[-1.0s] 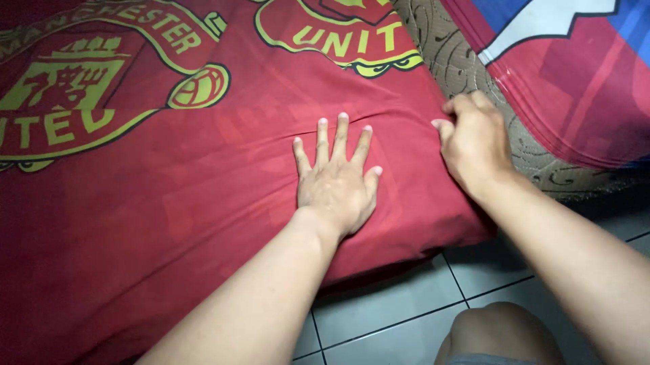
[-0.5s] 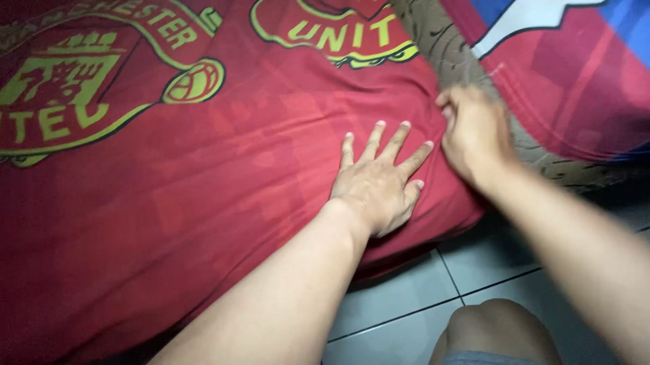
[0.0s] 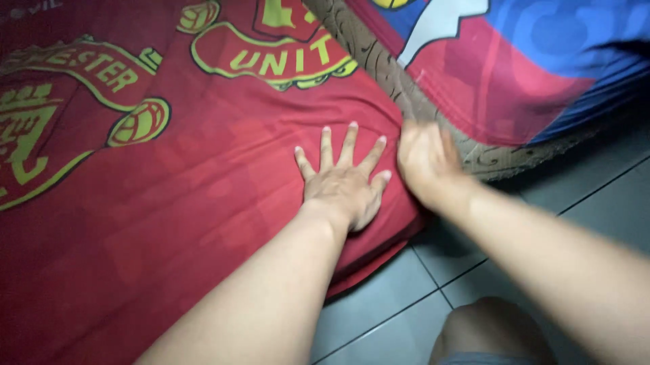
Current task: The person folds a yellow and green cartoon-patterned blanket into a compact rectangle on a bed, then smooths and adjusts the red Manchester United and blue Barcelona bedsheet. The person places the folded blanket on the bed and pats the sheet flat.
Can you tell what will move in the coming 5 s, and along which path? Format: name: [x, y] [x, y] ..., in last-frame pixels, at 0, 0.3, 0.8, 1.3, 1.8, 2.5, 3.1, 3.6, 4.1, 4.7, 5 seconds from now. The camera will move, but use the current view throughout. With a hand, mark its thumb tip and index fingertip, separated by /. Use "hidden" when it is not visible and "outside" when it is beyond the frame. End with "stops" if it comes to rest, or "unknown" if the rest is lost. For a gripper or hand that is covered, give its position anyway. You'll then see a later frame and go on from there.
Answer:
red Manchester United bedsheet: [183, 162] [191, 161] [197, 180] [203, 183] [193, 194] [116, 231] outside outside stops
left hand: [385, 176]/[382, 138] [391, 183]/[386, 142] [416, 195]/[412, 165] [408, 188]/[406, 181] [418, 224]/[400, 169] [292, 259]/[271, 200] [88, 312]/[23, 239] unknown
right hand: [410, 132]/[410, 141] [421, 157]/[412, 150] [399, 231]/[397, 223] [399, 231]/[398, 234] [409, 232]/[412, 247] [338, 232]/[348, 191] [296, 254]/[311, 192] outside unknown

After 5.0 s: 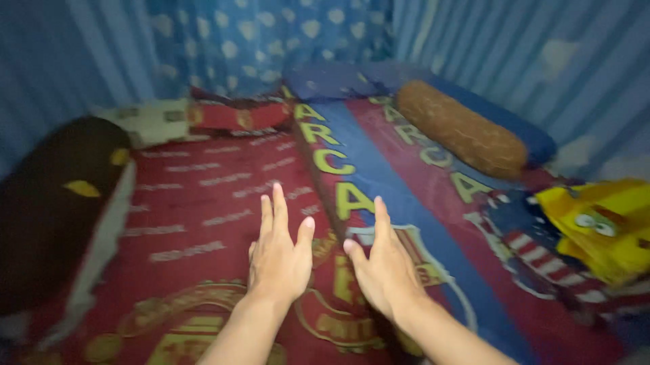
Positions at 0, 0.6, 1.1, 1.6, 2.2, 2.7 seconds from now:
left hand: [311, 223]/[274, 180] [485, 158]/[441, 136] [508, 127]/[472, 111] [425, 102]/[398, 95] [415, 77]/[388, 73] [399, 66]/[374, 64]
right hand: [350, 242]/[388, 195] [519, 171]/[566, 143] [533, 129]/[575, 108] [459, 86]/[480, 72] [438, 66]/[446, 53] [426, 60]/[425, 46]

